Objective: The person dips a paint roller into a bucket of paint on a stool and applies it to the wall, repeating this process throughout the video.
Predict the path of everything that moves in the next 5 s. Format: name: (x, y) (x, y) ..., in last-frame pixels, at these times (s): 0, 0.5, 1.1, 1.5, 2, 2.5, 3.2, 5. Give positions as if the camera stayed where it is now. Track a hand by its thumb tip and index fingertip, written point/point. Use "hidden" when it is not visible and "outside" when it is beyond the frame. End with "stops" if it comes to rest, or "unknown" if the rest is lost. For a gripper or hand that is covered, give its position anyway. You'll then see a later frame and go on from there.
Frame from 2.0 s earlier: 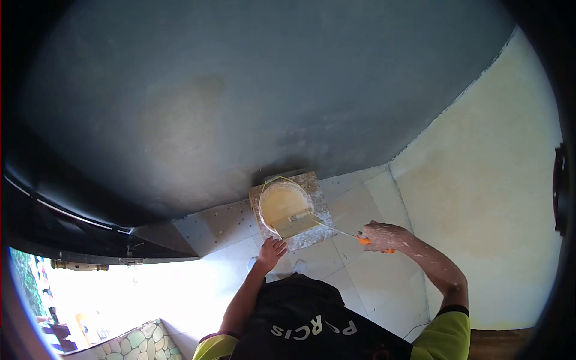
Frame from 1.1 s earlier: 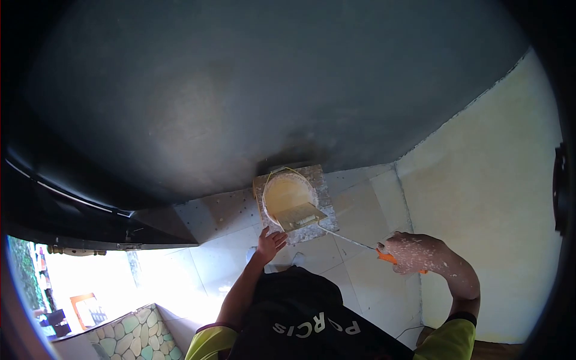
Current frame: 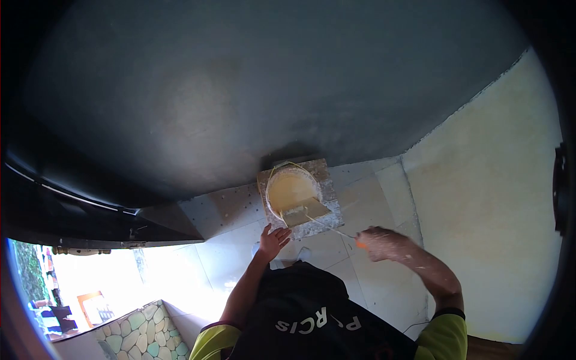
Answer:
long paint roller with orange handle: (333, 229) (345, 227) (344, 221) (389, 247) (385, 286) (433, 292) (448, 236) (454, 217)
left hand: (268, 225)/(284, 228) (269, 225)/(283, 228) (274, 223)/(287, 228) (263, 230)/(270, 238) (270, 257)/(267, 259) (319, 264)/(314, 263) (388, 228)/(385, 222) (395, 235)/(394, 224)
right hand: (371, 252)/(365, 245) (381, 258)/(376, 241) (366, 241)/(366, 238) (412, 280)/(416, 260) (344, 330)/(346, 333) (392, 318)/(390, 320) (433, 256)/(428, 261) (432, 216)/(431, 219)

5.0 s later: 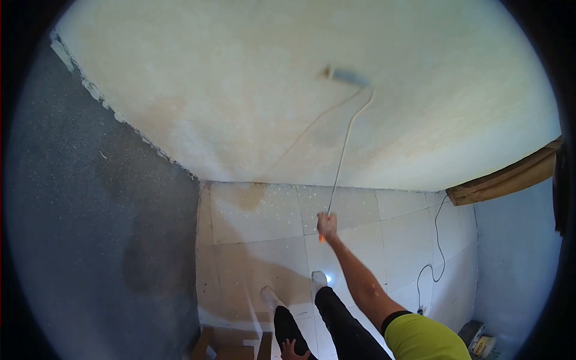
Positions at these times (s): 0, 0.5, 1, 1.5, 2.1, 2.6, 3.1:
long paint roller with orange handle: (342, 155) (329, 113) (292, 175) (282, 71) (243, 96) (251, 177) (205, 89)
left hand: (308, 351)/(292, 340) (301, 351)/(286, 340) (298, 351)/(285, 342) (295, 353)/(283, 344) (289, 352)/(278, 343) (283, 351)/(272, 342) unknown
right hand: (316, 217)/(320, 220) (315, 198)/(317, 198) (278, 236)/(283, 243) (255, 162)/(260, 174) (223, 191)/(235, 197) (244, 241)/(249, 246) (198, 174)/(207, 183)

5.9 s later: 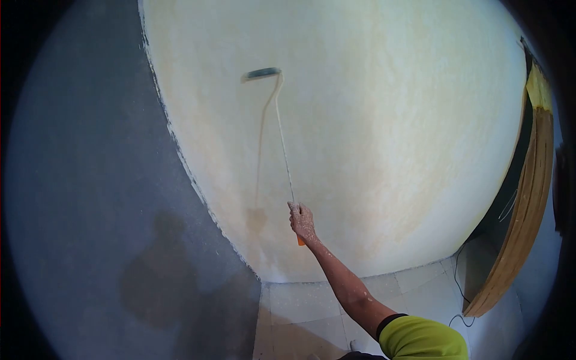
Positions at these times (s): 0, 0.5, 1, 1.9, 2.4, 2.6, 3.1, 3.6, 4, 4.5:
long paint roller with orange handle: hidden hidden (322, 181) (375, 333) outside outside hidden hidden hidden hidden

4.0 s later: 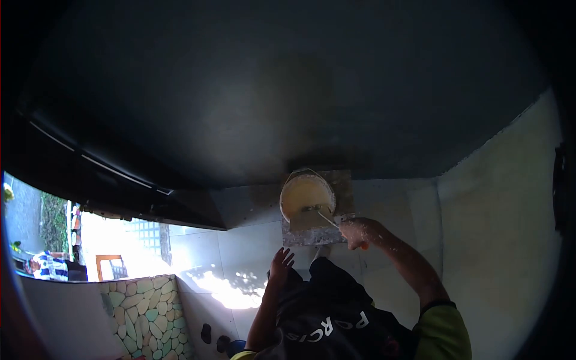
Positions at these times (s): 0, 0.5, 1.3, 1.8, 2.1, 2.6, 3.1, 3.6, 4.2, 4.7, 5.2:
long paint roller with orange handle: (328, 220) (323, 213) (312, 218) (318, 232) (316, 227) (318, 233) (320, 237) (317, 230) (319, 230) (325, 251) (306, 248)
left hand: (277, 254)/(281, 247) (282, 223)/(286, 227) (278, 224)/(285, 230) (276, 227)/(284, 232) (276, 226)/(282, 231) (274, 227)/(281, 231) (272, 229)/(279, 233) (270, 227)/(277, 231) (272, 228)/(278, 232) (273, 231)/(280, 235) (268, 239)/(274, 243)
right hand: (354, 246)/(354, 243) (349, 241)/(350, 238) (332, 247)/(330, 238) (355, 278)/(354, 260) (339, 264)/(336, 253) (343, 273)/(340, 257) (351, 283)/(351, 265) (345, 268)/(340, 255) (340, 269)/(338, 247) (343, 309)/(351, 294) (309, 298)/(320, 298)

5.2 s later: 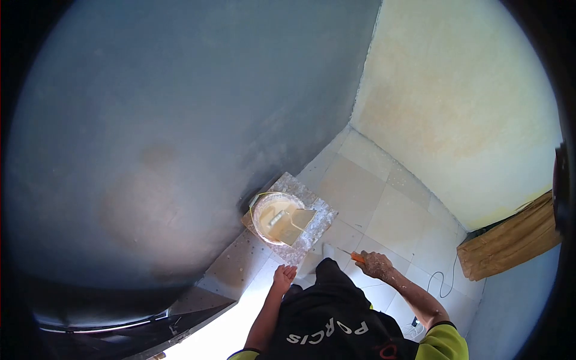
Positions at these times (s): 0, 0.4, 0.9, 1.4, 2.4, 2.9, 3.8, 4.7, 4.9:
long paint roller with orange handle: (317, 238) (321, 239) (391, 227) (441, 225) (451, 164) (440, 161) (437, 162) (429, 156) (426, 162)
left hand: (281, 266)/(288, 266) (286, 271)/(293, 271) (327, 277)/(331, 280) (384, 242)/(383, 243) (407, 204)/(400, 198) (401, 210)/(397, 201) (398, 207)/(396, 198) (399, 205)/(396, 197) (401, 201)/(398, 193)
right hand: (356, 266)/(362, 259) (357, 268)/(359, 263) (405, 272)/(403, 271) (430, 266)/(428, 271) (446, 183)/(443, 188) (432, 175)/(430, 179) (423, 178)/(426, 175) (421, 169)/(420, 172) (417, 177)/(416, 179)

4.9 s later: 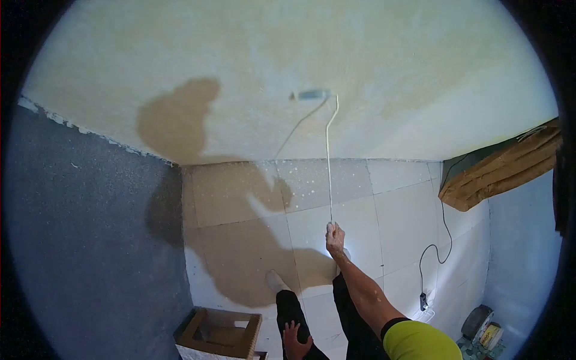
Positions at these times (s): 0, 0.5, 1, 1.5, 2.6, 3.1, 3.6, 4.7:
long paint roller with orange handle: (329, 164) (301, 102) (363, 170) (376, 110) (342, 177) (398, 131) (387, 147) (381, 86)
right hand: (326, 225)/(326, 225) (288, 193)/(289, 189) (332, 232)/(330, 238) (363, 182)/(361, 191) (326, 240)/(327, 233) (356, 188)/(357, 188) (364, 209)/(365, 210) (361, 162)/(363, 161)

